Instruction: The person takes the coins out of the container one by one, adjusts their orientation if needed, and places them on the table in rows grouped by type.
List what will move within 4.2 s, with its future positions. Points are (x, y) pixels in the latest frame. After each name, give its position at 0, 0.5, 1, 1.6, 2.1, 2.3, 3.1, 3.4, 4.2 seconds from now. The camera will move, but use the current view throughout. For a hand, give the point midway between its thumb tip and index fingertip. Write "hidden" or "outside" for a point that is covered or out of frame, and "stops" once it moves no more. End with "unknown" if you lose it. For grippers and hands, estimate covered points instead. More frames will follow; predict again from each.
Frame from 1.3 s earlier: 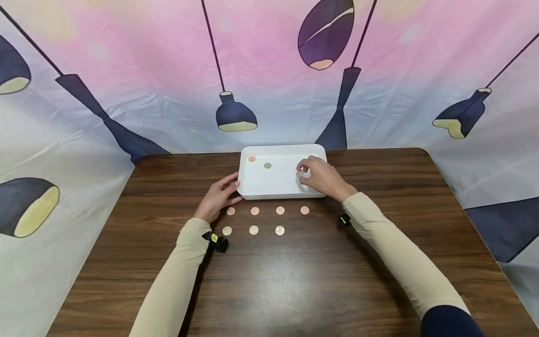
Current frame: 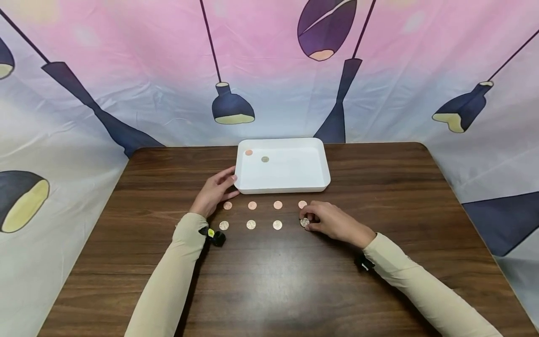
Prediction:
right hand: (298, 226) (300, 227) (298, 227) (272, 173) (257, 161) (259, 159) (257, 162) stops

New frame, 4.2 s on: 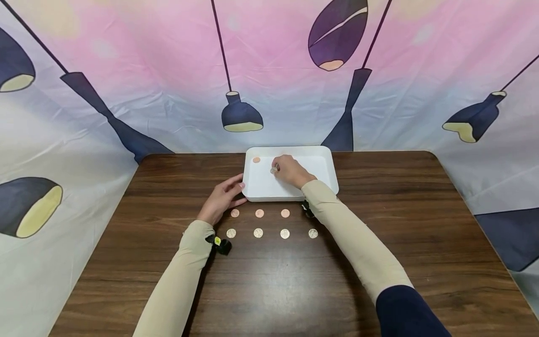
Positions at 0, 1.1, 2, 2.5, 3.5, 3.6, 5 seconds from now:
gold coin: (274, 169) (323, 192) (343, 234) stops
right hand: (265, 170) (317, 193) (337, 237) (335, 235) (308, 193) (298, 185) (248, 162)

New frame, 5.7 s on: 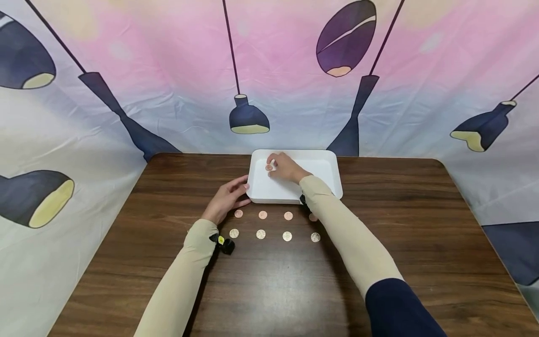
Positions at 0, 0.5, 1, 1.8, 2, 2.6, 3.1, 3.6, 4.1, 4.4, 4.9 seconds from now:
copper coin: (269, 168) (269, 167) (270, 168) (272, 169) (271, 169) (277, 169) (316, 179) (343, 205) (343, 216) stops
right hand: (262, 169) (260, 167) (262, 169) (263, 170) (263, 170) (268, 170) (308, 182) (334, 208) (335, 216) stops

